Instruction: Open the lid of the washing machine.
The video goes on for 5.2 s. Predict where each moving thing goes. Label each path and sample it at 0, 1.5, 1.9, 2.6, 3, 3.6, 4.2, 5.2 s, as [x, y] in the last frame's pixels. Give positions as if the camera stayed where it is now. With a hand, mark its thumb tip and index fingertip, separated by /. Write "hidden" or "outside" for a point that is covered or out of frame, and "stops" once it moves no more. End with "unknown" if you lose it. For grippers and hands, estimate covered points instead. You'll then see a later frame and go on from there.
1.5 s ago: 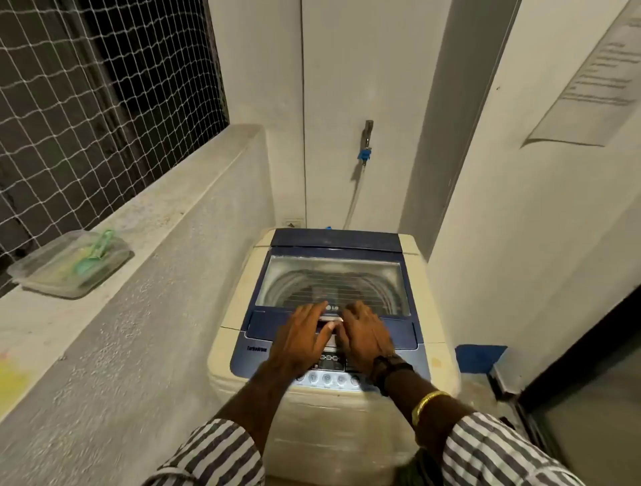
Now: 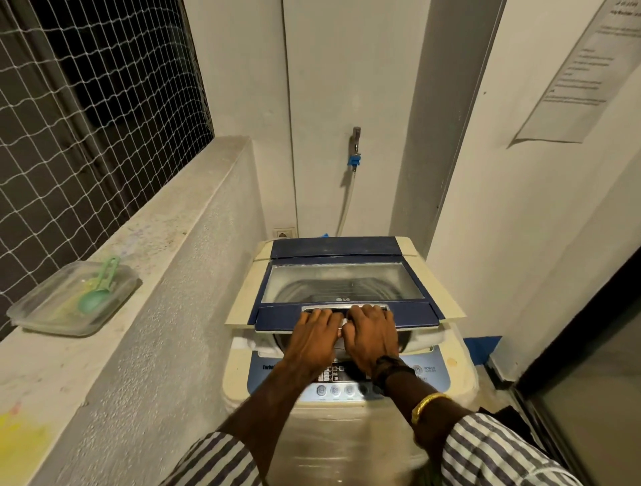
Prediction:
washing machine lid: [343, 284] [338, 221] [337, 213] stops
left hand: [336, 334]/[342, 316] [332, 175]/[323, 178] [320, 172]/[320, 156] [318, 168]/[316, 151] [318, 168]/[316, 152] [319, 172]/[315, 153] [333, 205]/[324, 178] [379, 265]/[366, 230]
right hand: [349, 321]/[350, 324] [349, 184]/[347, 178] [349, 179]/[350, 162] [351, 180]/[352, 151] [346, 179]/[353, 151] [349, 189]/[354, 163] [344, 207]/[353, 180] [388, 265]/[403, 235]

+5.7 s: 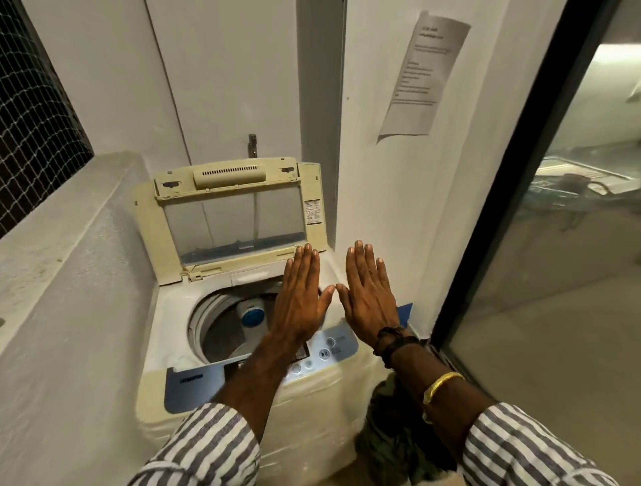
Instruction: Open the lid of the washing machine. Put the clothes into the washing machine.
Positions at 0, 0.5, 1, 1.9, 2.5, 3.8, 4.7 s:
black garment: [413, 416] [413, 416] [413, 416] [413, 416] [413, 416] [425, 412] [440, 347]
left hand: [332, 285]/[312, 253] [381, 297]/[367, 265] [411, 286]/[401, 260] [437, 319]/[423, 316] [432, 357]/[419, 360] [436, 366]/[421, 366] [438, 306]/[432, 320]
right hand: [340, 283]/[353, 252] [392, 297]/[411, 269] [420, 291]/[447, 271] [452, 325]/[472, 314] [440, 370]/[457, 359] [444, 385]/[452, 385] [457, 323]/[451, 330]

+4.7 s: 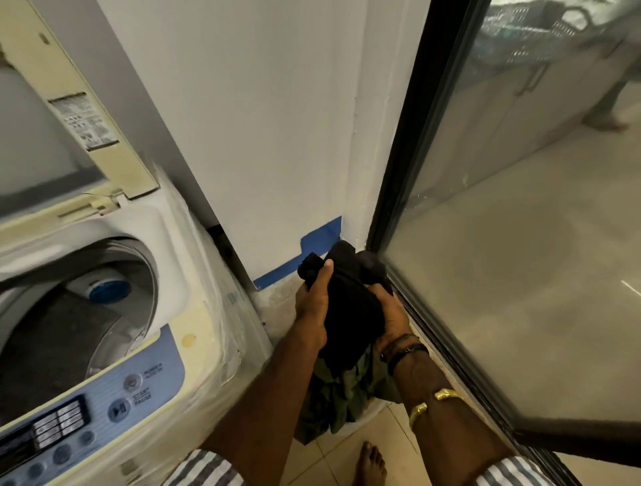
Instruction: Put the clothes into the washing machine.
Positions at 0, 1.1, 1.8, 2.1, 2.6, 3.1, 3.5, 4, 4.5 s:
black garment: [348, 304] [231, 235] [62, 281] [23, 303] [45, 330] [89, 357] stops
left hand: [332, 261]/[331, 275] [150, 186]/[182, 204] outside outside outside outside outside/[2, 320] [57, 277]/[58, 280] [217, 262]/[222, 270]
right hand: [360, 283]/[359, 283] [220, 204]/[232, 192] [13, 243]/[34, 233] outside outside/[23, 289] [31, 310]/[69, 293] [23, 312]/[19, 307] [90, 280]/[90, 282] [245, 259]/[245, 265]

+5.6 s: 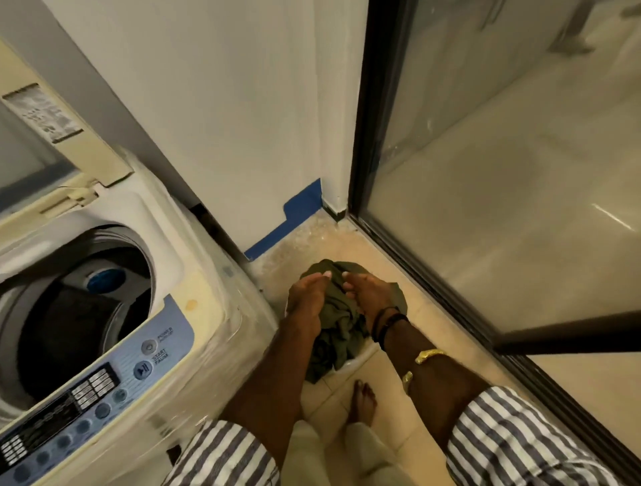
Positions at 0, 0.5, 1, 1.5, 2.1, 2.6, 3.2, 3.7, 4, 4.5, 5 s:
olive green cloth: [340, 321] [340, 321] [341, 325] [339, 323] [335, 321] [335, 300] [335, 255] [317, 192] [287, 139] [105, 43] outside
left hand: [328, 280]/[327, 278] [333, 289]/[313, 290] [333, 297]/[294, 297] [325, 304]/[323, 304] [323, 314]/[312, 306] [323, 311]/[312, 299] [312, 296]/[298, 280] [260, 272]/[252, 234] [152, 222]/[154, 180] outside outside
right hand: [347, 278]/[347, 282] [339, 292]/[343, 294] [348, 288]/[373, 282] [337, 286]/[357, 291] [331, 296]/[356, 292] [338, 293]/[363, 287] [337, 275]/[366, 267] [300, 220]/[347, 202] [197, 128]/[277, 102] outside outside

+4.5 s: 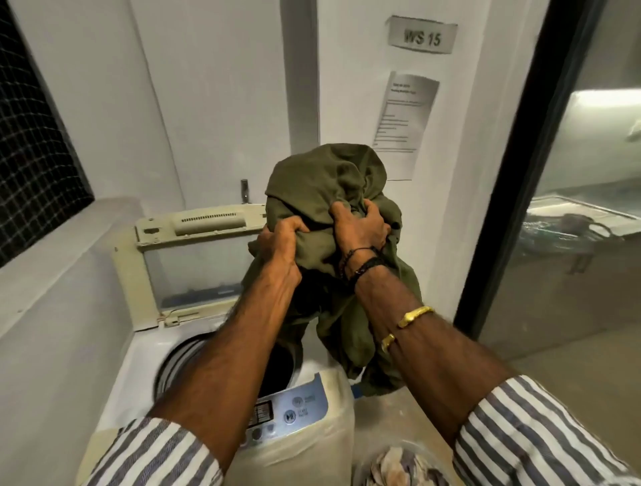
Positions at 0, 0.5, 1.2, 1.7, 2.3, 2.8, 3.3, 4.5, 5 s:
olive green cloth: [330, 235] [250, 270] [233, 327] [304, 341] [318, 346] [307, 346] [281, 331] [240, 379] [233, 377]
left hand: [307, 230]/[300, 223] [224, 270]/[221, 267] [195, 335]/[193, 331] [238, 345]/[239, 349] [279, 331]/[279, 326] [289, 345]/[262, 325] [219, 335]/[207, 334] [215, 335]/[219, 336] [226, 336]/[228, 336]
right hand: [337, 201]/[364, 199] [244, 238]/[267, 228] [215, 310]/[234, 304] [240, 334]/[246, 328] [293, 333]/[301, 311] [274, 313]/[284, 315] [191, 318]/[199, 320] [225, 335]/[225, 338] [232, 340]/[231, 335]

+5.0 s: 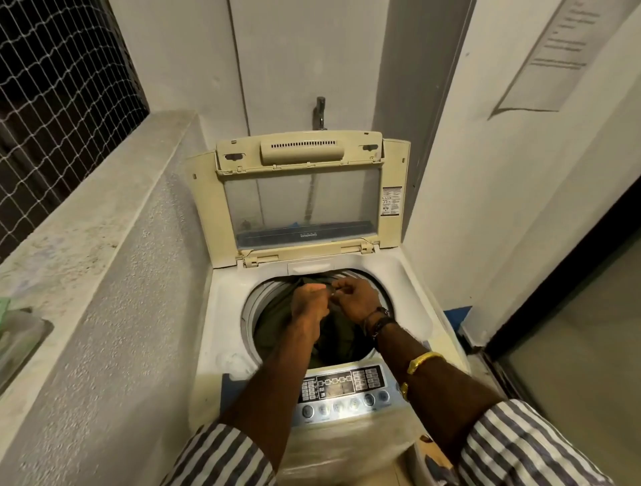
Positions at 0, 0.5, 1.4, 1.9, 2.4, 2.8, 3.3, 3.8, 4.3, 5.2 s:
cream and purple patterned cloth: [439, 463] [439, 463] [439, 463] [439, 463] [439, 463] [439, 463] [441, 464] [440, 463] [438, 465] [459, 451]
left hand: [327, 290]/[332, 291] [397, 303]/[399, 299] [532, 379]/[525, 370] [529, 398]/[531, 393] [519, 409]/[516, 415] [492, 429]/[485, 430] [471, 435]/[446, 433] [460, 437]/[448, 444] [456, 439]/[430, 433] [469, 434]/[455, 422]
right hand: [335, 295]/[331, 289] [401, 303]/[398, 295] [540, 378]/[534, 369] [547, 402]/[543, 393] [533, 426]/[534, 423] [509, 439]/[512, 439] [478, 452]/[506, 454] [490, 449]/[486, 451] [488, 442]/[494, 444] [524, 443]/[522, 442]

